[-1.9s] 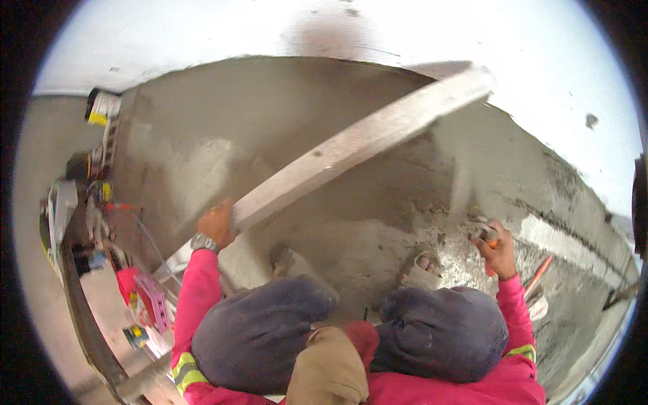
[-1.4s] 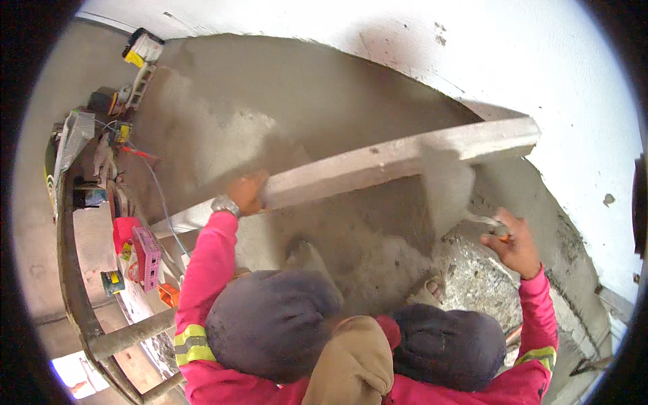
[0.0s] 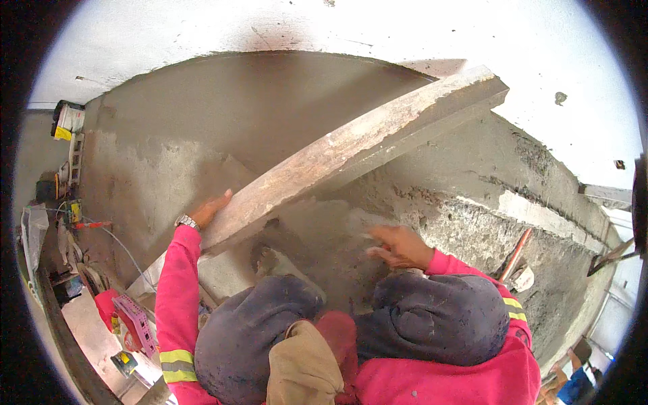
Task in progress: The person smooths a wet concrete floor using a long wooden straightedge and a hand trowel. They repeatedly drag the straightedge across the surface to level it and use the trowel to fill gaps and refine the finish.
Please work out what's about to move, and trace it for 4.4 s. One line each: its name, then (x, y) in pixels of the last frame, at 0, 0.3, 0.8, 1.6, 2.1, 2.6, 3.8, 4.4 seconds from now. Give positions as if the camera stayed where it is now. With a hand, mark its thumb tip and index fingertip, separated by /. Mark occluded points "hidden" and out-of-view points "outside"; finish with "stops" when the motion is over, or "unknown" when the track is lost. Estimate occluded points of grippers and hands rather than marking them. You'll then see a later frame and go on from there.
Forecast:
long wooden straightedge: (309, 170) (314, 163) (305, 181) (174, 171) (149, 163) (148, 166) (143, 158) (147, 149)
hand trowel with orange handle: (349, 231) (449, 179) (480, 174) (474, 89) (399, 77) (386, 84) (343, 121) (352, 128)
left hand: (225, 195)/(220, 202) (231, 187)/(232, 199) (227, 199)/(217, 206) (153, 224)/(136, 207) (134, 215)/(122, 210) (132, 212)/(122, 211) (148, 160)/(132, 156) (149, 157)/(135, 154)
right hand: (368, 253)/(369, 235) (451, 203)/(454, 194) (482, 197)/(483, 191) (496, 136)/(498, 123) (423, 110)/(436, 104) (408, 112)/(418, 107) (371, 145)/(385, 137) (384, 156)/(393, 141)

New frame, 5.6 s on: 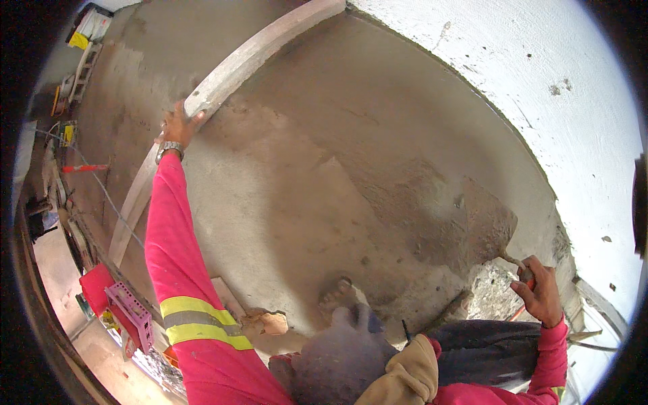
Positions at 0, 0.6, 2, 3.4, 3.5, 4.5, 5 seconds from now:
long wooden straightedge: (199, 103) (211, 108) (241, 115) (205, 96) (206, 97) (246, 108) (264, 112)
hand trowel with orange handle: (493, 231) (500, 241) (507, 253) (494, 235) (495, 236) (510, 260) (514, 270)
left hand: (201, 115)/(182, 101) (217, 119)/(196, 103) (250, 125)/(225, 108) (206, 108)/(185, 97) (207, 108)/(186, 97) (246, 122)/(222, 104) (263, 126)/(238, 105)
right hand: (516, 285)/(526, 276) (521, 297)/(531, 285) (526, 311)/(536, 298) (520, 291)/(529, 277) (520, 292)/(529, 278) (527, 318)/(537, 302) (528, 325)/(539, 311)

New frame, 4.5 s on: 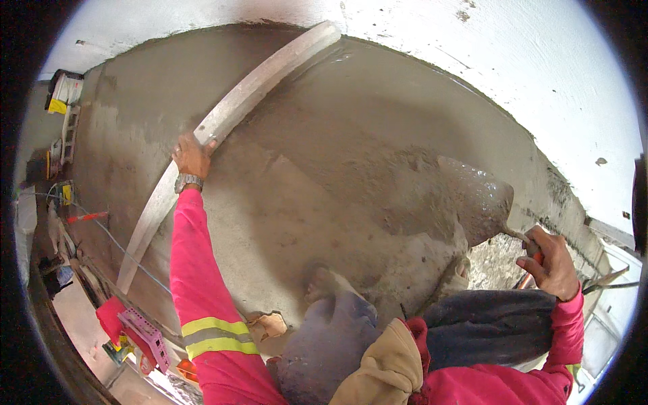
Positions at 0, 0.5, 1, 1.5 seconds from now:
long wooden straightedge: (210, 131) (224, 131) (233, 132) (236, 141)
hand trowel with orange handle: (483, 205) (492, 215) stops
left hand: (212, 143)/(189, 132) (226, 143)/(202, 130) (236, 144)/(213, 130) (254, 145)/(226, 131)
right hand: (524, 264)/(531, 243) (529, 273)/(538, 253) (531, 279)/(540, 261) (537, 280)/(545, 259)

